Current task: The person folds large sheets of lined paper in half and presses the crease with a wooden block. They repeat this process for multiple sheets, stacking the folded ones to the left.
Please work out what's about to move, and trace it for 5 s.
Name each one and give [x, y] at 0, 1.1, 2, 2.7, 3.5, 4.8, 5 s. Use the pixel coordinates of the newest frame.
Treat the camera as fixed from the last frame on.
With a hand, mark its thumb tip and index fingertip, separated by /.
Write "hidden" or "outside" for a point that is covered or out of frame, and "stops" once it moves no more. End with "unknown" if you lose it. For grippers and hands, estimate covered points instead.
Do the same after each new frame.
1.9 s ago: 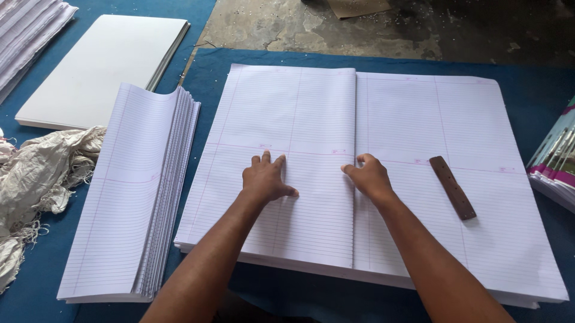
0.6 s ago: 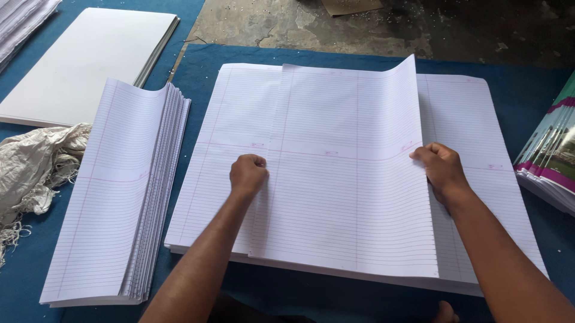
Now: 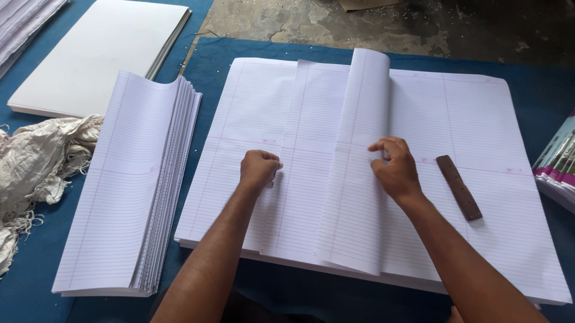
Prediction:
folded bunch of lined paper: [337, 157] [320, 156] stops
left hand: [280, 164]/[278, 164] [288, 170]/[279, 165] [289, 171]/[278, 164] [284, 168]/[278, 163] [284, 168]/[279, 163] [293, 172]/[296, 172] [295, 174]/[296, 172]
right hand: [375, 163]/[371, 149] [319, 167]/[345, 138] [337, 162]/[345, 140] [334, 163]/[342, 141] [330, 164]/[340, 143] [373, 155]/[377, 139] [413, 163]/[425, 143]

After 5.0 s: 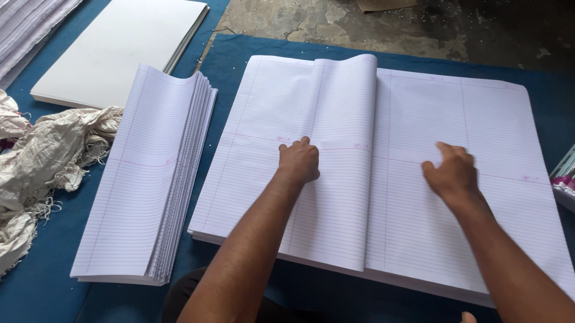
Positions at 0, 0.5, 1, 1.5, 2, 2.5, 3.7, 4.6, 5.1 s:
dark brown wooden block: [472, 190] [474, 191] [417, 166] [372, 172] [377, 172] [376, 144] [376, 97] [382, 71] [385, 75]
left hand: [308, 168]/[310, 166] [308, 164]/[310, 165] [307, 160]/[311, 143] [334, 179]/[318, 150] [331, 183]/[333, 128] [331, 179]/[333, 129] stops
right hand: [427, 163]/[440, 143] [468, 196]/[486, 187] [418, 174]/[421, 172] [367, 180]/[366, 162] [369, 181]/[370, 163] [369, 153]/[370, 138] [370, 106]/[374, 93] [379, 80]/[385, 70] [381, 84]/[387, 72]

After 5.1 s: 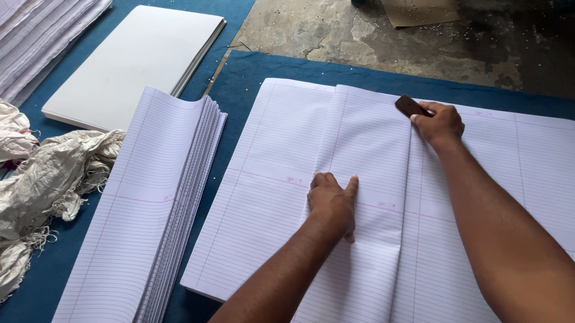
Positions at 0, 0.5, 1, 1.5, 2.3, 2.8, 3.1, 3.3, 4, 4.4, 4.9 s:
folded bunch of lined paper: [358, 199] [358, 197] [355, 199] [354, 204] [350, 206] stops
dark brown wooden block: [420, 113] [415, 143] [411, 172] [409, 201] [406, 262] [404, 312] outside outside outside outside outside
left hand: [349, 243]/[355, 175] [350, 243]/[349, 174] [348, 243]/[343, 183] [348, 243]/[350, 187] [342, 259]/[334, 189] [344, 257]/[323, 193] [342, 253]/[321, 195] [342, 251]/[320, 199] [343, 250]/[323, 202] stops
right hand: [412, 119]/[421, 105] [406, 145]/[410, 129] [397, 169]/[401, 152] [395, 192]/[399, 173] [387, 239]/[389, 216] [386, 280]/[384, 255] [382, 299]/[380, 275] [381, 307]/[378, 282] outside outside [497, 300]/[490, 271]

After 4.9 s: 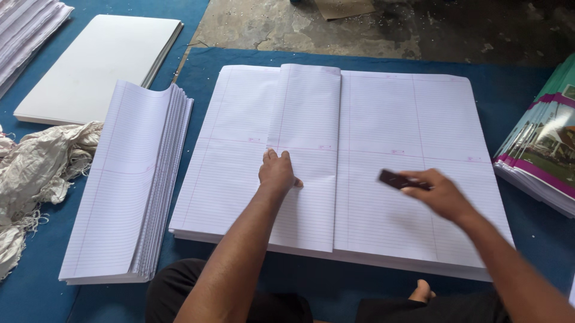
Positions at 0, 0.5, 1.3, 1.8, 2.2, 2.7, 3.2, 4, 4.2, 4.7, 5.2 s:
folded bunch of lined paper: [303, 150] [302, 150] [303, 151] [302, 150] [297, 152] [308, 140] [358, 145] [329, 155] [313, 150] [214, 131] [124, 151]
dark brown wooden block: [406, 183] [518, 215] [516, 232] stops
left hand: [301, 185]/[284, 153] [301, 186]/[284, 157] [302, 186]/[284, 153] [336, 194]/[322, 173] [328, 177]/[314, 150] [321, 142]/[311, 120] [337, 132]/[333, 115] [308, 165]/[291, 153] [294, 158]/[282, 145] [196, 132]/[184, 115] [106, 162]/[98, 145]
right hand: [404, 192]/[401, 177] [514, 209]/[523, 205] [497, 189]/[506, 184] [420, 179]/[426, 169] [413, 179]/[415, 170] [408, 179]/[409, 171] [393, 171]/[381, 187] [349, 194]/[357, 181] [329, 188]/[337, 175] [227, 167]/[239, 155] [139, 199]/[155, 186]

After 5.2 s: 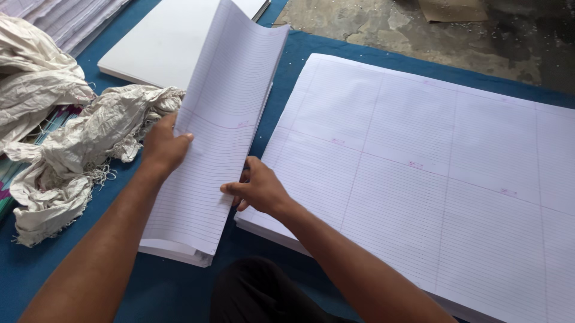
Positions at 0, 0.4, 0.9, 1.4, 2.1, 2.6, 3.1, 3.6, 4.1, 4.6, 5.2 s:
folded bunch of lined paper: [217, 128] [196, 144] [198, 150] [195, 151] [190, 154] stops
bunch of large unfolded lined sheets: [447, 178] [447, 178] [447, 178] [447, 178] [447, 178] [447, 178] [447, 178] [447, 178] [447, 178] [444, 179] [467, 181]
left hand: [191, 135]/[184, 114] [173, 153]/[167, 139] [177, 159]/[165, 137] [177, 154]/[164, 164] [187, 157]/[157, 133] [286, 162]/[283, 151] [382, 203]/[383, 193] [459, 232]/[458, 223] [498, 252]/[497, 240] [500, 254]/[498, 241] outside
right hand: [223, 184]/[237, 172] [204, 197]/[219, 184] [205, 201]/[224, 181] [190, 212]/[233, 187] [207, 192]/[228, 181] [325, 167]/[325, 165] [482, 208]/[479, 205] outside outside outside outside

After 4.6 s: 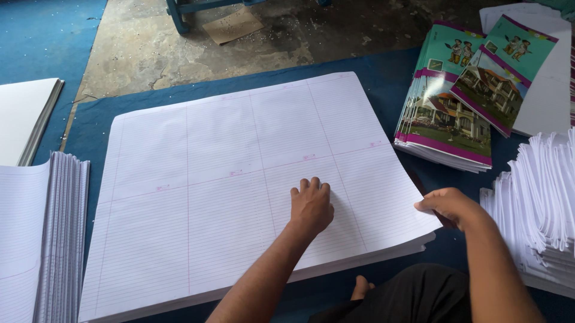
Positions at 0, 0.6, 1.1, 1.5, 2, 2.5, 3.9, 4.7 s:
bunch of large unfolded lined sheets: [263, 170] [268, 166] [271, 163] stops
left hand: [326, 207]/[322, 197] [382, 190]/[376, 184] [363, 155]/[367, 161] [352, 144]/[360, 149] [340, 140]/[352, 144] [336, 136]/[349, 139] [366, 137]/[351, 136] [376, 138]/[364, 135]
right hand: [416, 206]/[422, 205] [430, 223]/[439, 237] [415, 234]/[435, 237] [417, 238]/[434, 237] stops

